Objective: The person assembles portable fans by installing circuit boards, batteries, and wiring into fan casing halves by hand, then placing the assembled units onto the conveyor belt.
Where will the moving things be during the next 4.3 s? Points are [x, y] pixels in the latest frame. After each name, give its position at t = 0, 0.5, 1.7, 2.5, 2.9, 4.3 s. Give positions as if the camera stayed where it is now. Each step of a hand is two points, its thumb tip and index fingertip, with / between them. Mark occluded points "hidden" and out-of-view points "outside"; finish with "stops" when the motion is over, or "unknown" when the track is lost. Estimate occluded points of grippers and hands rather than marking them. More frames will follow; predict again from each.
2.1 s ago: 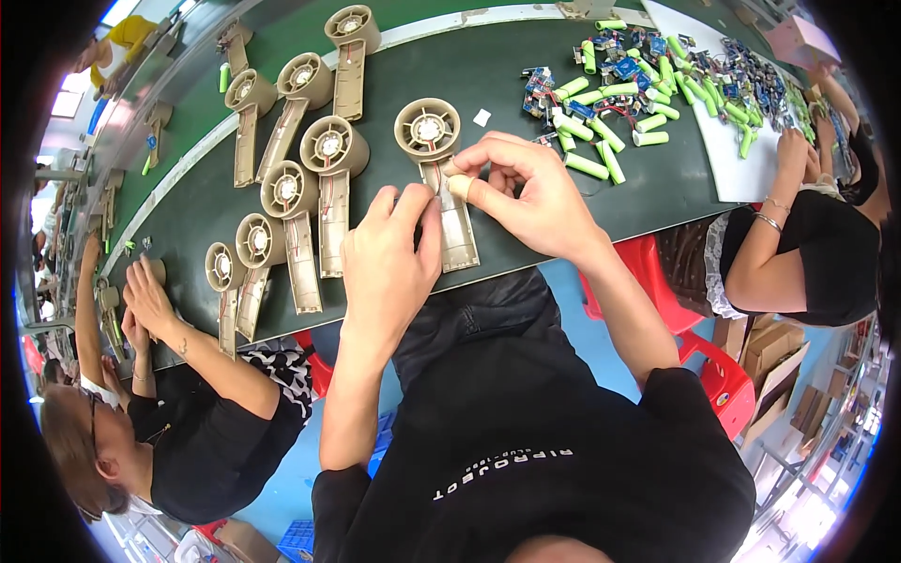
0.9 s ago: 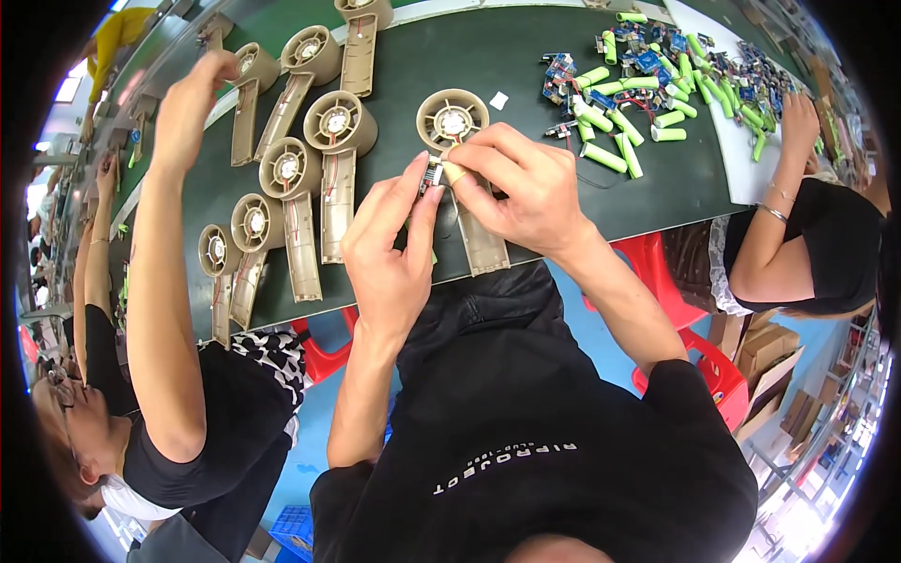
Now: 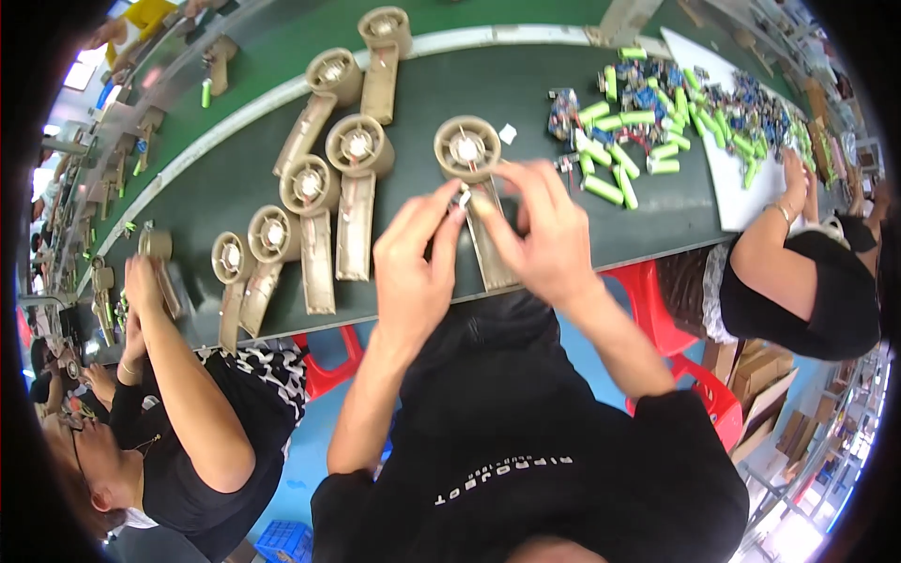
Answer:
tan fan casing half: [477, 190] outside [228, 48] stops
tan fan casing half: hidden outside [507, 104] [506, 162] [502, 160] [506, 172]
circuit board with green battery: [459, 200] [305, 12] [200, 88] stops
circuit board with green battery: hidden hidden [621, 82] [503, 146] hidden [486, 177]
left hand: [456, 212]/[458, 180] outside [498, 67]/[484, 12] [490, 177]/[485, 120] [490, 185]/[493, 171] [475, 189]/[474, 155]
right hand: [488, 202]/[495, 172] outside [599, 85]/[602, 82] [517, 148]/[526, 103] [534, 161]/[531, 150] [498, 173]/[494, 159]

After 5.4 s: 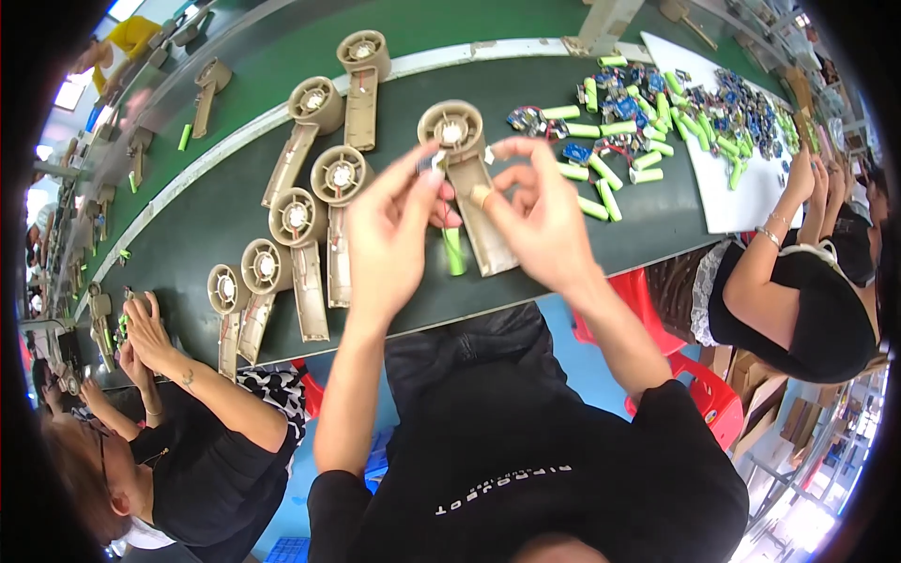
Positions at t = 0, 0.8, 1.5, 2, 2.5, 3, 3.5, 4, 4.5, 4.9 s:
tan fan casing half: [466, 176] [229, 68] stops
tan fan casing half: [362, 84] [368, 89] [466, 199] [468, 198] [468, 198] [465, 198] [472, 215] [467, 216] stops
circuit board with green battery: [443, 197] [301, 127] [224, 97] stops
circuit board with green battery: hidden hidden [573, 106] [471, 195] [451, 220] [433, 255] [424, 214] [440, 213] [440, 216] [444, 220]
left hand: [431, 171]/[438, 144] [382, 49]/[363, 23] [484, 147]/[461, 97] [440, 163]/[451, 116] [468, 201]/[470, 185] [434, 183]/[437, 187] [432, 225]/[419, 194] [441, 225]/[437, 188] [443, 227]/[437, 191] [441, 231]/[443, 196]
right hand: [476, 189]/[495, 147] outside [571, 85]/[557, 74] [530, 154]/[505, 131] [486, 195]/[482, 174] [456, 196]/[453, 179] [459, 201]/[457, 188] [461, 204]/[459, 191] stops

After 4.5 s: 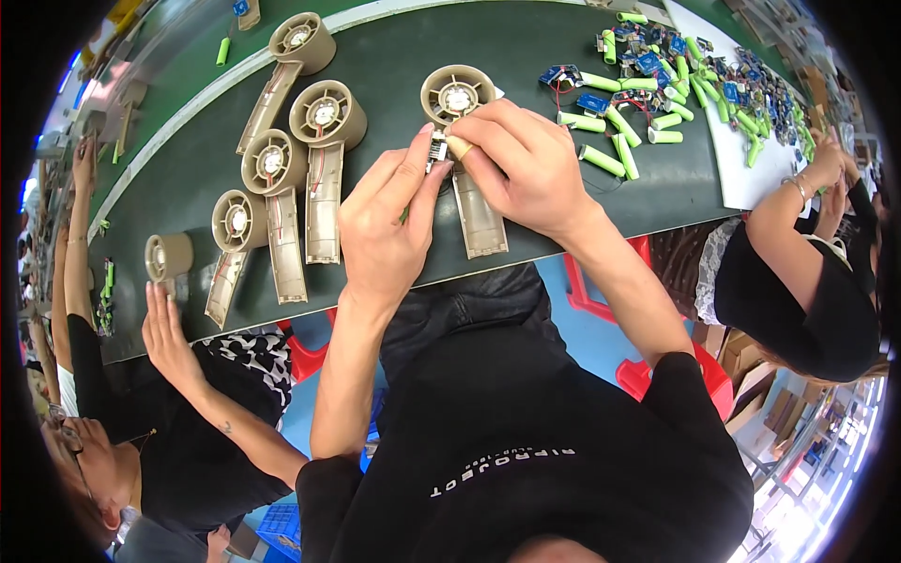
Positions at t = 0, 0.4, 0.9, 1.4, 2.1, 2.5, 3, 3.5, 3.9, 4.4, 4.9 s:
tan fan casing half: [469, 155] [467, 156] [433, 11] [196, 36] stops
tan fan casing half: hidden hidden outside outside [458, 74] [458, 166] [483, 217] [464, 152] [464, 152] [469, 159] [470, 159]
circuit board with green battery: [436, 151] [442, 155] outside outside [222, 12] stops
circuit board with green battery: hidden hidden hidden hidden hidden [624, 41] [470, 114] [423, 145] [400, 161] [431, 157] [435, 155]
left hand: [439, 170]/[435, 128] [438, 174]/[441, 134] [400, 8]/[403, 1] outside [459, 31]/outside [468, 117]/[447, 55] [466, 138]/[482, 70] [473, 196]/[461, 169] [435, 163]/[435, 145] [436, 179]/[428, 143] [437, 179]/[434, 142]
right hand: [464, 144]/[460, 131] [465, 148]/[457, 135] [441, 25]/outside outside [563, 51]/[553, 41] [641, 51]/[647, 29] [513, 121]/[487, 95] [509, 152]/[503, 132] [465, 153]/[463, 134] stops

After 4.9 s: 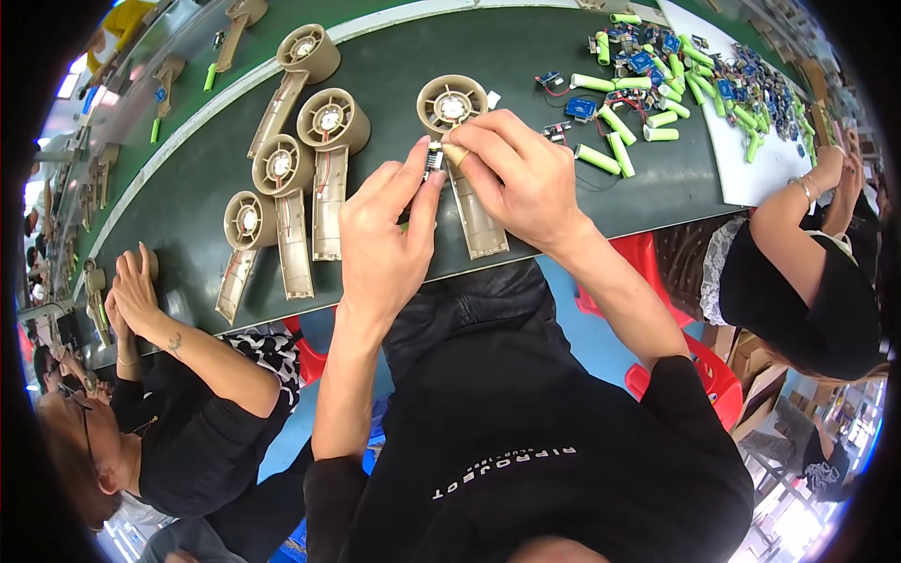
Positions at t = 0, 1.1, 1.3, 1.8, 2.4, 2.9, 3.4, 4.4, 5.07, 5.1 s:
tan fan casing half: [466, 162] [460, 168] [460, 164] [444, 83] outside [131, 121] stops
circuit board with green battery: [434, 159] [442, 159] [441, 157] [411, 91] outside [99, 186] stops
bunch of green batteries with circuit boards: hidden [628, 93] [628, 93] [628, 93] [628, 93] [644, 108] [626, 110] outside [190, 175] [187, 175]
left hand: [434, 181]/[430, 146] [437, 185]/[440, 153] [434, 180]/[440, 146] [405, 99]/[405, 64] [296, 12]/outside [602, 89]/[565, 31] [617, 136]/[606, 104] [429, 64]/[365, 8] [193, 201]/[170, 180] [190, 201]/[168, 181]
right hand: [460, 153]/[458, 138] [461, 158]/[457, 144] [460, 155]/[454, 140] [466, 106]/[483, 56] outside [682, 99]/[704, 106] [618, 75]/[650, 60] outside [184, 150]/[199, 137] [186, 144]/[200, 130]

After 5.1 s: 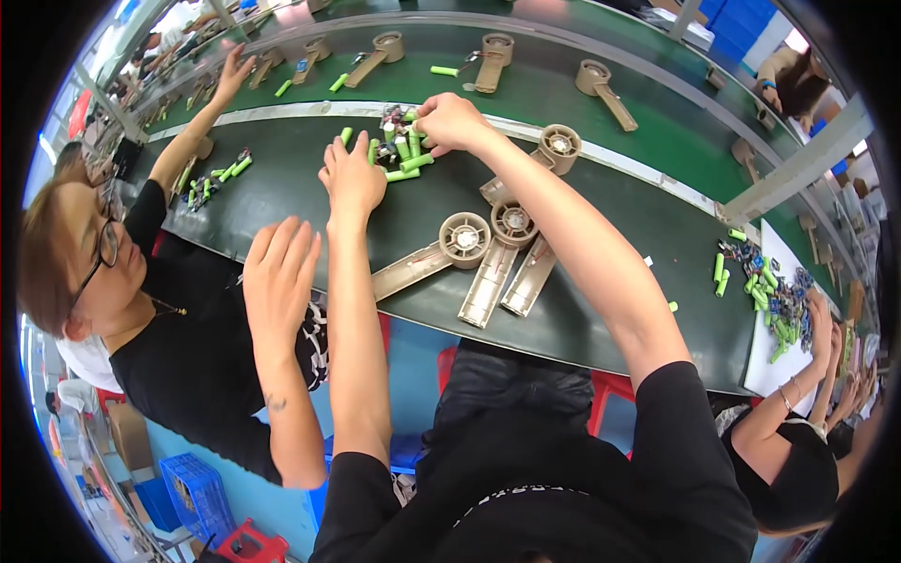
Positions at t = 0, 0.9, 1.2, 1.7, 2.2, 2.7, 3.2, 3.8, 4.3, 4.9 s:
tan fan casing half: [602, 90] [643, 215] [617, 249] [640, 254] [619, 256] [625, 267] [633, 272] [643, 271] [637, 260] [552, 72]
circuit board with green battery: [673, 305] [652, 294] [643, 290] [628, 311] [616, 286] [603, 262] [605, 267] [607, 267] [611, 265] [547, 164]
bunch of green batteries with circuit boards: [394, 144] [408, 128] stops
left hand: [370, 164]/[361, 131] [623, 257]/[600, 223] [600, 283]/[589, 233] [635, 317]/[643, 279] [612, 280]/[601, 275] [602, 268]/[608, 249] [598, 280]/[607, 251] [594, 282]/[607, 252] [601, 279]/[608, 254] [533, 63]/[532, 56]
right hand: [411, 121]/[421, 119] [637, 258]/[627, 251] [658, 285]/[668, 270] [646, 322]/[647, 293] [634, 270]/[628, 261] [612, 273]/[613, 263] [615, 269]/[617, 261] [617, 270]/[620, 260] [622, 270]/[629, 253] [557, 82]/[562, 64]

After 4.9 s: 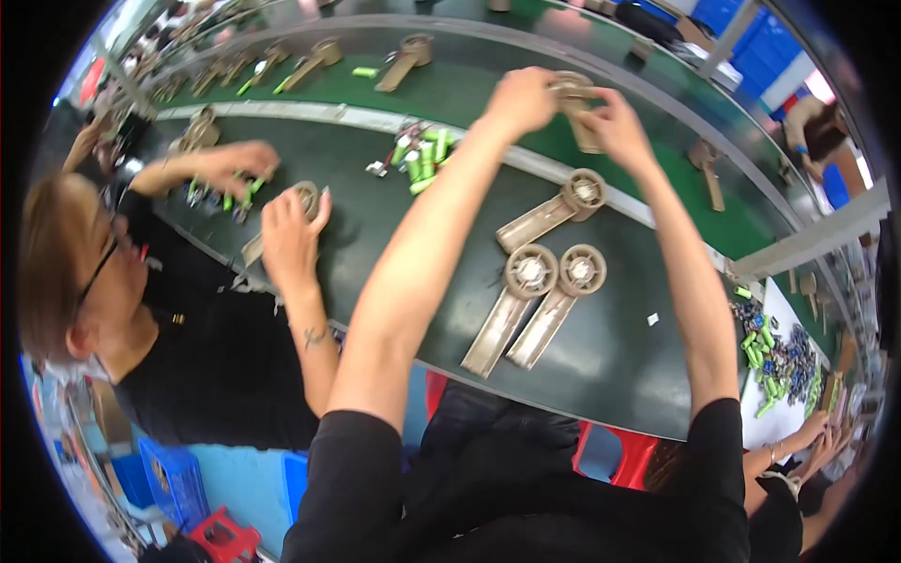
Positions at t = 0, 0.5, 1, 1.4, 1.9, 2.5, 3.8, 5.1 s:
tan fan casing half: [577, 108] [533, 107] stops
tan fan casing half: [558, 211] [551, 206] [550, 290] [541, 205] [530, 210] stops
tan fan casing half: [562, 298] [562, 298] [503, 295] [493, 190] stops
tan fan casing half: [512, 304] [512, 304] [454, 289] [443, 190] [408, 250] [420, 246] stops
tan fan casing half: [707, 169] [707, 169] [707, 169] [707, 169] [674, 147] [583, 296] [613, 333] [599, 307]
circuit board with green battery: [566, 224] [498, 119] [498, 119] [498, 119] [498, 119] [498, 119] [498, 119] hidden
circuit board with green battery: hidden hidden hidden hidden hidden [733, 327] [739, 315] [713, 345]
circuit board with green battery: hidden hidden hidden hidden hidden [726, 321] [692, 343] [655, 374]
left hand: [558, 96]/[557, 86] [554, 217]/[532, 181] [473, 298]/[456, 282] [460, 204]/[438, 188] [412, 268]/[390, 242] [578, 320]/[552, 259] [636, 318]/[639, 305] [691, 352]/[689, 350]
right hand: [579, 116]/[586, 96] [609, 182]/[614, 214] [513, 310]/[524, 289] [517, 224]/[519, 216] [683, 155]/[694, 165] [586, 348]/[578, 336] [758, 312]/[760, 294] [727, 338]/[725, 323]

